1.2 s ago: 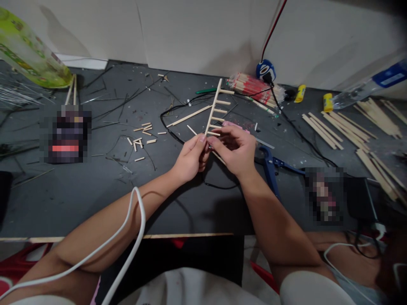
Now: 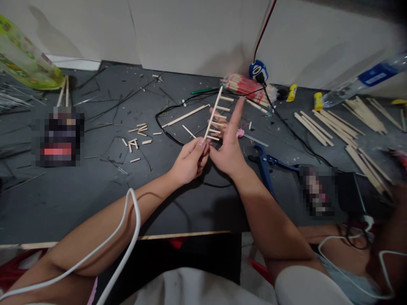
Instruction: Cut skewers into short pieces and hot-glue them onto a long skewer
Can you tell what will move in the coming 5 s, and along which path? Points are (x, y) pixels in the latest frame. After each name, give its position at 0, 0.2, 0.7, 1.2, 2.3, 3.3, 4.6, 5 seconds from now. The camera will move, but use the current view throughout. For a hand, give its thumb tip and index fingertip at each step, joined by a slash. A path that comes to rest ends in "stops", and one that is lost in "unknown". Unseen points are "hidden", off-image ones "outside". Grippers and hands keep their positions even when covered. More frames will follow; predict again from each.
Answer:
long wooden skewer with short rungs: (214, 113) (217, 113) (219, 112) (219, 112) (203, 112) (202, 113) (194, 105) (205, 107)
left hand: (208, 136)/(204, 153) (210, 138)/(206, 154) (213, 138)/(206, 155) (214, 140)/(206, 157) (197, 131)/(198, 150) (196, 130)/(199, 154) (200, 130)/(201, 145) (209, 135)/(207, 149)
right hand: (205, 140)/(243, 97) (202, 140)/(242, 98) (200, 141)/(242, 99) (201, 141)/(242, 98) (215, 128)/(211, 128) (203, 143)/(209, 135) (203, 137)/(208, 130) (209, 132)/(209, 134)

